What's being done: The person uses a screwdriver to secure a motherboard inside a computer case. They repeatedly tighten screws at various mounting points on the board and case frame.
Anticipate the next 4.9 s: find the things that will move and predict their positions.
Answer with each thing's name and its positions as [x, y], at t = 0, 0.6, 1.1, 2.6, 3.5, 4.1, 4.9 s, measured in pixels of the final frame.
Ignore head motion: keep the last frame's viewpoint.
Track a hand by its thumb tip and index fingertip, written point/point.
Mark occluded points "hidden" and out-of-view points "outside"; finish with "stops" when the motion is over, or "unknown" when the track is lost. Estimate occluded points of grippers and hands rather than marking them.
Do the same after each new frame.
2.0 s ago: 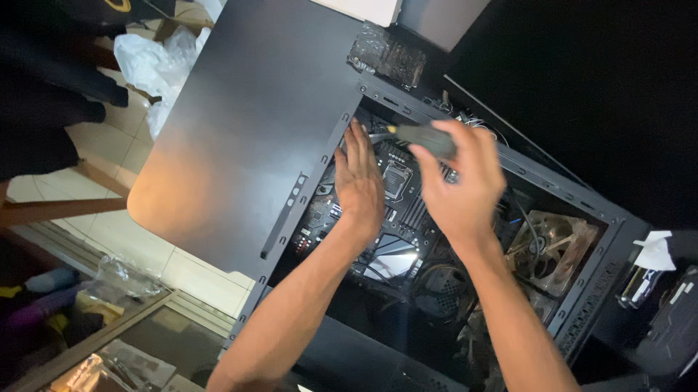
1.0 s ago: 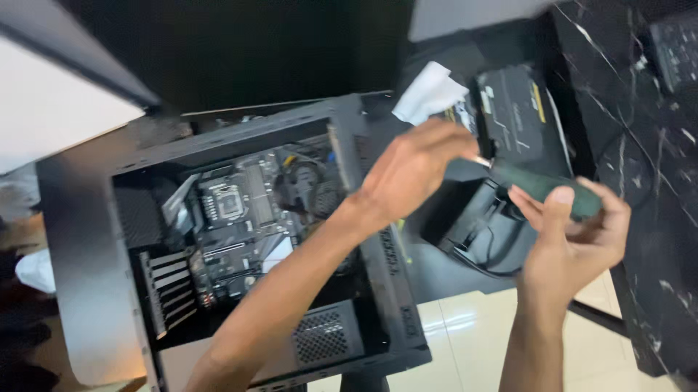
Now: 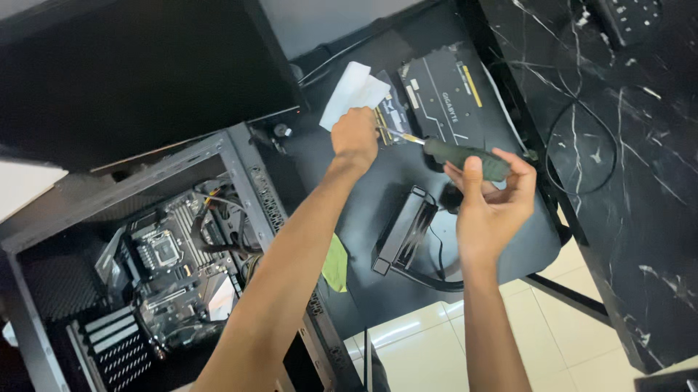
green-handled screwdriver: [443, 151] [259, 177] [49, 291] [60, 257] [32, 254] [13, 253] [43, 259]
small metal screw: [375, 124] [179, 156] hidden hidden hidden hidden hidden
left hand: [373, 132]/[367, 128] [167, 156]/[183, 143] [116, 284]/[115, 274] [181, 260]/[130, 247] [168, 258]/[121, 250] [117, 247]/[102, 237] [123, 249]/[117, 244]
right hand: [476, 159]/[496, 150] [281, 192]/[324, 165] [61, 292]/[57, 265] [67, 267]/[53, 249] [49, 261]/[27, 248] [34, 265]/[4, 271] [53, 266]/[42, 256]

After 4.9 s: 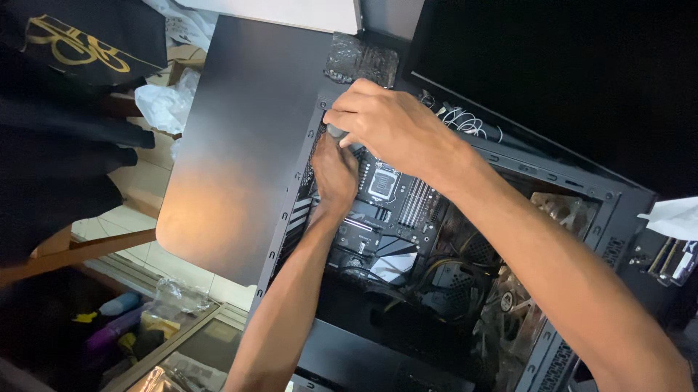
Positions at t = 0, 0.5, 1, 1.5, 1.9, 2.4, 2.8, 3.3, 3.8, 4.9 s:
green-handled screwdriver: [337, 130] [337, 132] [336, 132] [366, 132] [507, 167] [441, 188] [475, 205] [477, 194] [452, 185] [452, 178]
left hand: [343, 144]/[343, 135] [344, 143]/[344, 132] [346, 145]/[345, 132] [379, 149]/[350, 121] [366, 158]/[375, 136] [372, 154]/[370, 138] [372, 155]/[372, 139] [373, 158]/[374, 139] [408, 166]/[413, 152] [403, 165]/[417, 153]
right hand: [340, 144]/[337, 125] [330, 146]/[336, 128] [339, 147]/[337, 128] [385, 153]/[364, 115] [545, 180]/[557, 142] [416, 188]/[450, 167] [427, 191]/[436, 161] [431, 182]/[431, 154] [446, 200]/[449, 171] [459, 188]/[482, 171]

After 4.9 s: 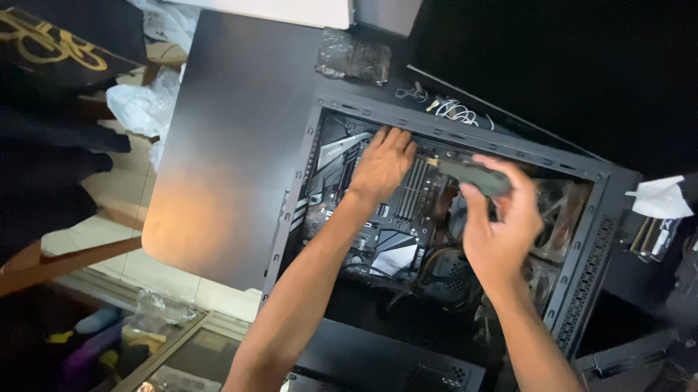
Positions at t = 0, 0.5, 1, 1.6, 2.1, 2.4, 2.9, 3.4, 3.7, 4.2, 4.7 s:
green-handled screwdriver: [458, 171] [384, 192] [370, 193] [388, 201] [428, 178] [462, 181] outside outside outside outside [520, 274]
small metal screw: hidden hidden hidden hidden hidden hidden hidden hidden [631, 237] outside hidden
left hand: [398, 162]/[411, 149] [360, 213]/[335, 168] [355, 210]/[345, 150] [348, 151]/[349, 153] [412, 150]/[410, 140] [417, 139]/[431, 113] outside [684, 250]/[688, 249] [627, 235]/[625, 239] outside [420, 232]/[415, 218]
right hand: [465, 181]/[488, 163] [388, 207]/[408, 213] [397, 201]/[382, 196] [410, 207]/[393, 205] [426, 195]/[445, 174] [454, 195]/[482, 178] outside outside outside outside [518, 279]/[541, 273]

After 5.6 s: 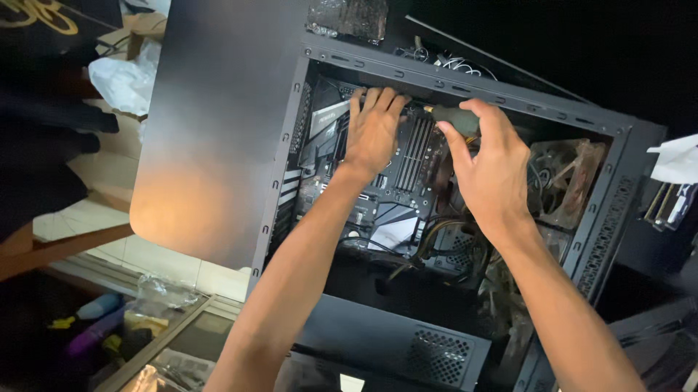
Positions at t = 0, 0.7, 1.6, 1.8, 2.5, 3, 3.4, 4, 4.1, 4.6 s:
green-handled screwdriver: [448, 117] [451, 119] [445, 119] [445, 119] [447, 119] [433, 114] [420, 110] [416, 114] [415, 115] [423, 122]
right hand: [442, 124]/[464, 101] [449, 124]/[471, 105] [444, 124]/[463, 105] [445, 124]/[464, 104] [449, 125]/[466, 109] [389, 134]/[440, 104] [407, 121]/[441, 111] [394, 129]/[431, 105] [423, 111]/[426, 111] [410, 136]/[428, 107]

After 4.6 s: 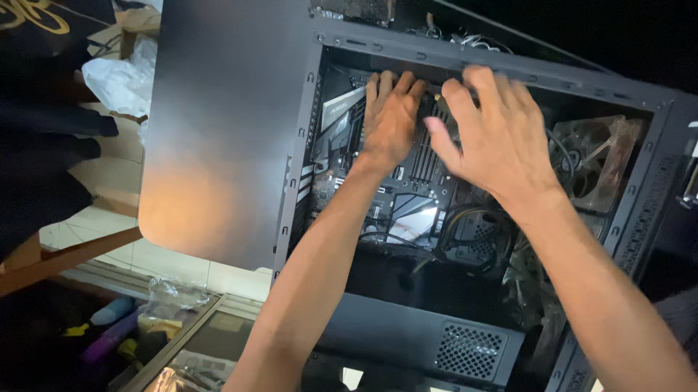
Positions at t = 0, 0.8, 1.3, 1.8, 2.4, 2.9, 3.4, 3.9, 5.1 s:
green-handled screwdriver: [446, 105] [448, 104] [454, 114] [457, 114] [533, 129] [538, 134] [531, 135] [532, 133] [475, 168]
left hand: [416, 101]/[423, 88] [412, 100]/[424, 89] [411, 107]/[424, 91] [410, 106]/[428, 88] [430, 93]/[429, 90] [419, 91]/[412, 91] [422, 89]/[421, 85] [424, 90]/[422, 88] [437, 232]/[396, 187]
right hand: [432, 121]/[451, 88] [458, 94]/[463, 93] [456, 135]/[465, 105] [456, 133]/[467, 125] [528, 142]/[557, 139] [535, 138]/[556, 142] [526, 146]/[550, 142] [527, 144]/[551, 139] [472, 168]/[489, 144]

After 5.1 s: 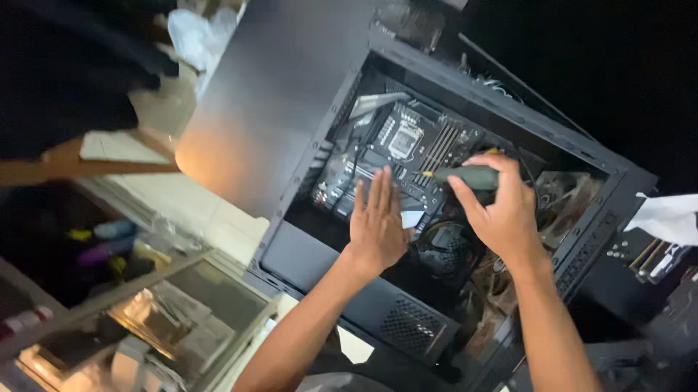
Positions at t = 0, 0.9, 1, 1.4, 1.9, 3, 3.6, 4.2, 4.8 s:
green-handled screwdriver: [456, 175] [431, 176] [432, 176] [427, 184] [404, 191] [416, 196] [412, 192] [418, 188] [419, 196]
left hand: [417, 231]/[396, 184] [429, 238]/[405, 199] [428, 236]/[406, 198] [428, 237]/[406, 199] [429, 236]/[406, 196] [433, 233]/[409, 191] [432, 227]/[409, 191] [398, 187]/[402, 185] [401, 187]/[398, 191]
right hand: [453, 175]/[471, 160] [421, 181]/[430, 162] [423, 181]/[432, 162] [419, 190]/[422, 175] [401, 197]/[390, 185] [404, 198]/[399, 174] [404, 194]/[396, 176] [407, 199]/[407, 175] [414, 207]/[406, 186]

